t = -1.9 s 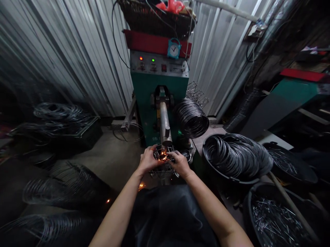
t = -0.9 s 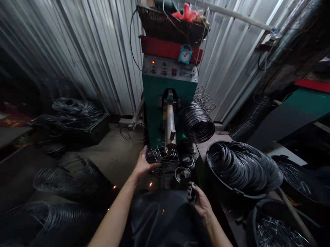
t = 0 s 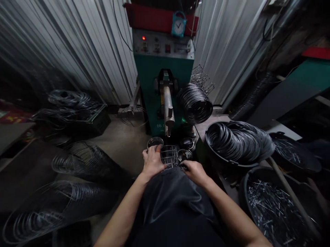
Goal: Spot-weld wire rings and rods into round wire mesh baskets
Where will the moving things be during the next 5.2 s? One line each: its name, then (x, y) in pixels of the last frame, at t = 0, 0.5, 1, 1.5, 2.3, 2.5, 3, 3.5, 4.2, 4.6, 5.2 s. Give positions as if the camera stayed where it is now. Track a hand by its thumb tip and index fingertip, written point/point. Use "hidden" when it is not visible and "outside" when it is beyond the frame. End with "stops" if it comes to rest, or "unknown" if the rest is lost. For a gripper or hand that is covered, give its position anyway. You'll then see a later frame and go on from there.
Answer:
round wire mesh basket: (168, 157) (167, 166) (161, 172) (169, 165) (166, 149) (167, 148) (166, 142) (169, 141) (170, 149) stops
left hand: (165, 163)/(162, 145) (166, 170)/(165, 150) (167, 171)/(167, 154) (164, 171)/(164, 149) (166, 148)/(165, 133) (166, 145)/(164, 131) (166, 139)/(162, 126) (167, 141)/(161, 128) (168, 149)/(163, 133) (168, 141)/(164, 134) (154, 138)/(156, 137)
right hand: (182, 170)/(179, 167) (171, 170)/(166, 169) (172, 176)/(167, 174) (172, 171)/(165, 169) (171, 148)/(168, 147) (171, 146)/(167, 145) (175, 137)/(172, 137) (183, 157)/(181, 159) (192, 170)/(188, 169) (185, 144)/(182, 143) (173, 128)/(174, 132)

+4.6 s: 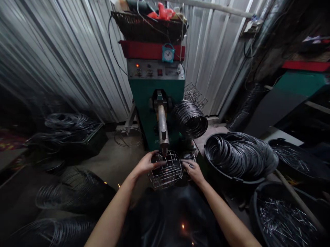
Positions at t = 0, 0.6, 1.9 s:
round wire mesh basket: (166, 169) (165, 169) outside
left hand: (164, 161)/(160, 153) (149, 159)/(151, 157) outside
right hand: (182, 163)/(179, 162) (170, 146)/(171, 149) (156, 183)/(161, 181)

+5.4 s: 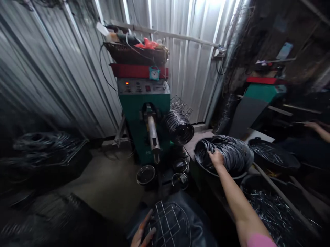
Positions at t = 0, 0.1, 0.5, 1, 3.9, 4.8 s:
round wire mesh basket: (169, 225) (169, 222) (165, 214) (165, 214) (165, 234) (163, 226)
thin wire ring: hidden hidden (208, 154) (211, 168) hidden hidden
left hand: (153, 229)/(153, 210) (151, 223)/(150, 206) (133, 159)/(125, 153) (129, 164)/(134, 158) outside/(131, 220) (143, 218)/(143, 209)
right hand: (208, 150)/(211, 150) (208, 150)/(210, 150) (215, 143)/(217, 143) (226, 160)/(226, 158) (182, 217)/(179, 207) (177, 198)/(173, 194)

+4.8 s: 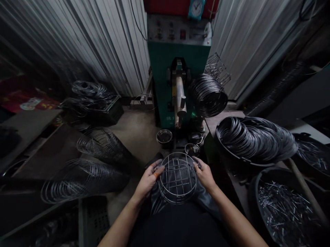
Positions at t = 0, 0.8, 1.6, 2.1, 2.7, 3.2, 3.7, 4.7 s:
left hand: (164, 166)/(163, 160) (170, 189)/(162, 169) (170, 170)/(166, 163) unknown
right hand: (193, 162)/(189, 158) (190, 174)/(189, 164) (216, 140)/(214, 141) unknown

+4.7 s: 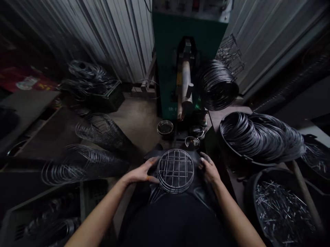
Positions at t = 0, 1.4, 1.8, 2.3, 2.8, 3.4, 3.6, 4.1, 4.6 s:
round wire mesh basket: (175, 171) (176, 148) (174, 152) (175, 156) (178, 155) (181, 146) (182, 147) (184, 147) (182, 144)
right hand: (200, 158)/(199, 153) (207, 159)/(206, 157) (205, 175)/(204, 175) (207, 164)/(209, 165) (210, 165)/(209, 164) (188, 150)/(188, 148) (186, 149)/(189, 150) (190, 151)/(186, 148) (184, 151)/(182, 148)

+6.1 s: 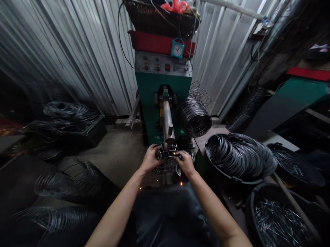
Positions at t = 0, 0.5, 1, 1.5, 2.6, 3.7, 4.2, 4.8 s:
round wire mesh basket: (166, 158) (165, 157) (165, 157) (170, 168) (164, 201) (168, 203) (165, 182) (169, 184)
left hand: (163, 160)/(161, 147) (161, 156)/(160, 144) (161, 155)/(161, 144) (162, 169)/(165, 154) (149, 218)/(149, 184) (157, 215)/(149, 192) (157, 197)/(151, 177) (161, 195)/(163, 176)
right hand: (174, 157)/(172, 155) (186, 165)/(185, 161) (196, 178)/(196, 177) (202, 182)/(200, 179) (179, 209)/(184, 205) (201, 198)/(200, 194) (194, 194)/(194, 193) (177, 188)/(175, 183)

